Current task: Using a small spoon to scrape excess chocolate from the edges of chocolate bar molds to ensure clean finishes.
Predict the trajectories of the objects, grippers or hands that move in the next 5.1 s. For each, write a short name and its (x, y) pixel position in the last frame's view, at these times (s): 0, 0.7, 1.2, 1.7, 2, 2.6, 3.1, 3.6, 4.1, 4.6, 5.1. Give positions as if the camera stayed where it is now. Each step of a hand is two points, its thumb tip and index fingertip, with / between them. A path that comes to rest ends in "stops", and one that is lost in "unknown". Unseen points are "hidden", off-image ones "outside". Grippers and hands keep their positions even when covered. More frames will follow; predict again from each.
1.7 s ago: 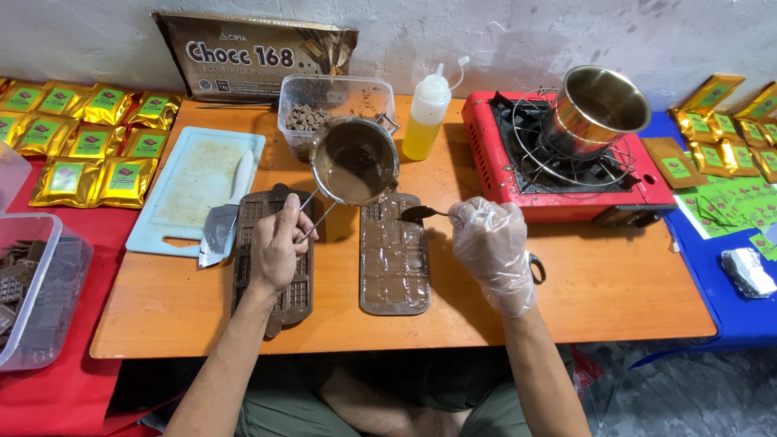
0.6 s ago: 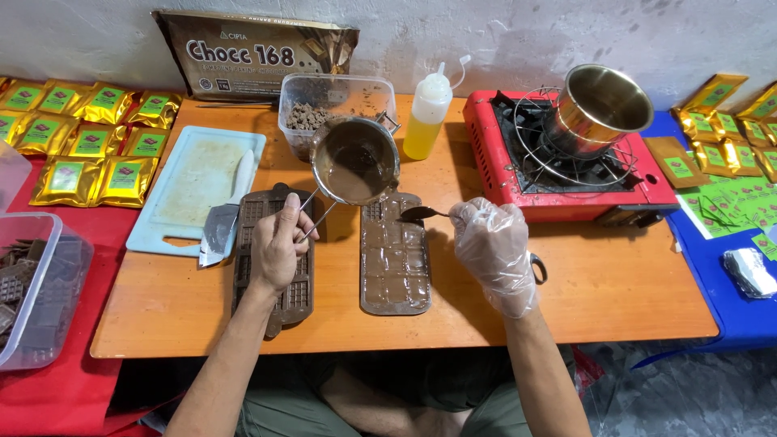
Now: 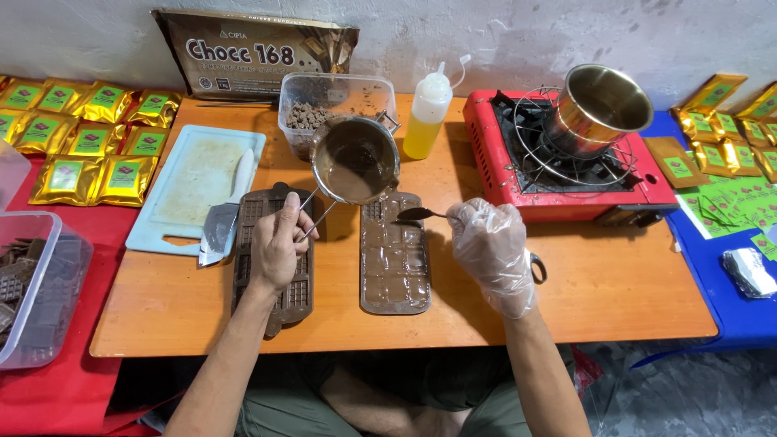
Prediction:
right hand: (457, 213)/(462, 227) (464, 208)/(465, 229) (462, 207)/(468, 223) (463, 209)/(472, 227) (465, 210)/(469, 227) (466, 208)/(472, 229) (455, 205)/(464, 215) (451, 207)/(461, 221) (441, 204)/(460, 224) (450, 204)/(465, 219) (462, 214)/(471, 216)

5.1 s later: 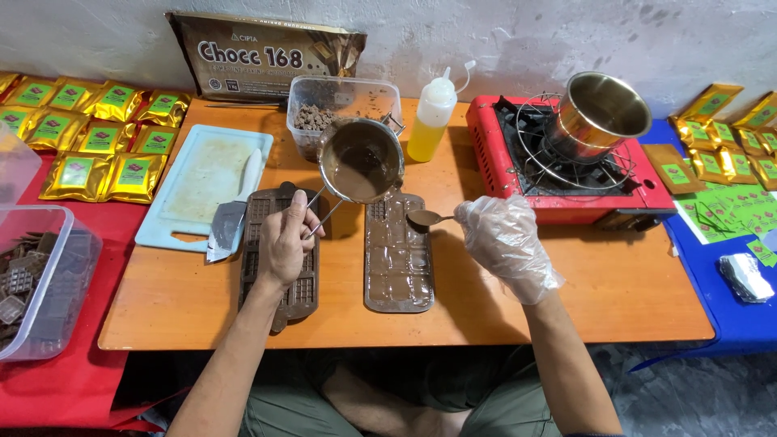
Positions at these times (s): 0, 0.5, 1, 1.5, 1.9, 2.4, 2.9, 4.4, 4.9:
right hand: (466, 215)/(475, 218) (470, 220)/(471, 217) (466, 220)/(472, 219) (467, 219)/(474, 222) (469, 218)/(482, 228) (476, 216)/(486, 225) (477, 219)/(483, 226) (462, 226)/(468, 227) (452, 227)/(456, 230)

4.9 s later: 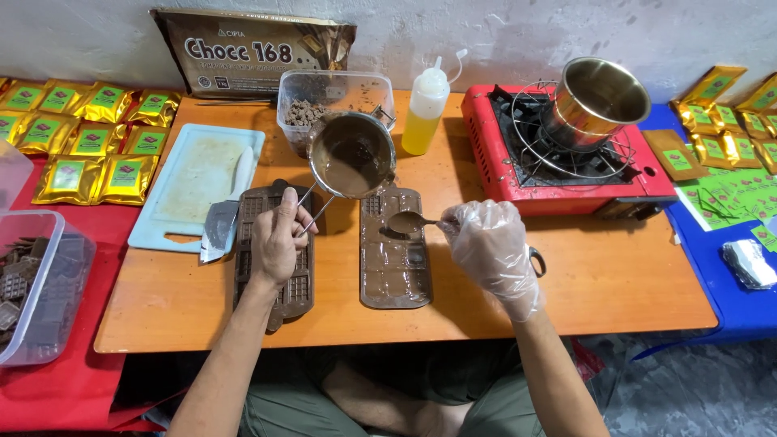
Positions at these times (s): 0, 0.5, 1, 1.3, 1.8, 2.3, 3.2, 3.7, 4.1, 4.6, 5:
small chocolate-coated spoon: (418, 222) (398, 233) (426, 203) (406, 176) (379, 166) (382, 173) (377, 183) (382, 187) (426, 199) stops
left hand: (292, 192)/(317, 232) (292, 192)/(318, 233) (299, 193)/(319, 231) (312, 198)/(325, 235) (316, 198)/(324, 234) (316, 198)/(324, 233) (317, 198)/(327, 235) (310, 194)/(325, 233) (304, 192)/(322, 231) stops
right hand: (447, 220)/(452, 223) (433, 233)/(436, 235) (451, 209)/(456, 205) (437, 182)/(443, 181) (414, 148)/(427, 158) (417, 158)/(426, 172) (404, 160)/(416, 170) (400, 182)/(409, 174) (452, 195)/(462, 195) (455, 200)/(463, 203) (459, 196)/(467, 202)

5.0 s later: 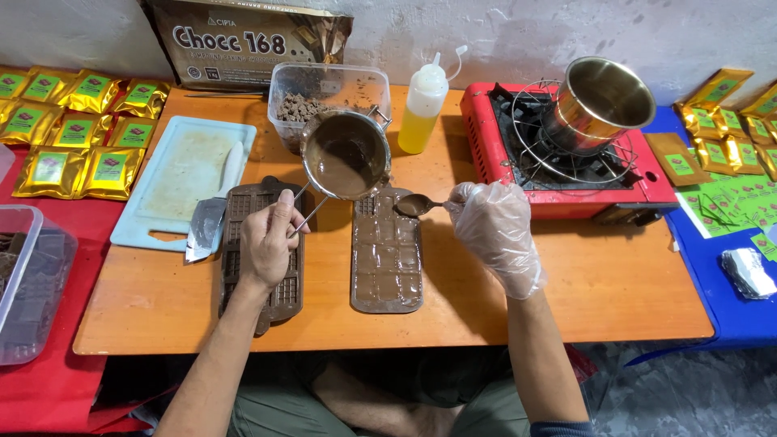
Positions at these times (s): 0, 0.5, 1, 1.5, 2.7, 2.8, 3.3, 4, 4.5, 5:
right hand: (454, 200)/(463, 206) (456, 200)/(463, 205) (454, 196)/(461, 200) (454, 195)/(461, 200) (452, 186)/(459, 195) (452, 186)/(460, 194) (468, 182)/(466, 203) (468, 185)/(466, 205) (457, 193)/(459, 206) (454, 195)/(454, 206)

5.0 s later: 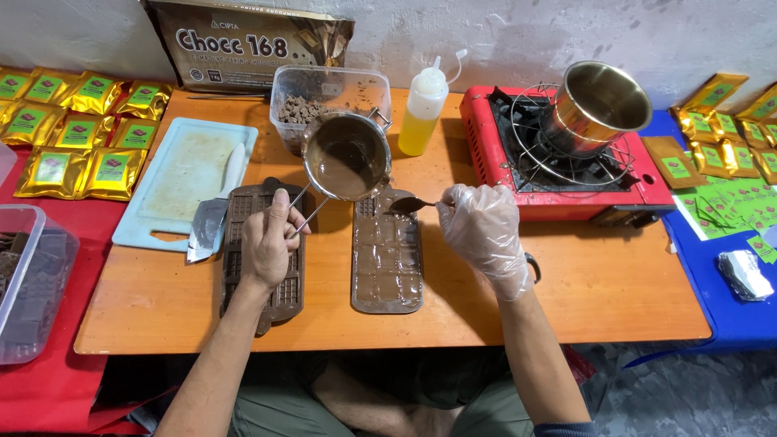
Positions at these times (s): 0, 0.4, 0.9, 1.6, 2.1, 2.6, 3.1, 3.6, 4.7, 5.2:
small chocolate-coated spoon: (418, 204) (421, 194) (430, 191) (424, 199) (423, 202) (422, 205) (420, 201) (423, 197) (405, 202) (425, 186)
right hand: (453, 196)/(453, 207) (457, 183)/(458, 204) (458, 192)/(465, 204) (451, 201)/(459, 203) (460, 194)/(463, 211) (463, 189)/(464, 208) (456, 192)/(460, 216) (456, 189)/(464, 207) (442, 197)/(443, 216) (451, 194)/(454, 191)

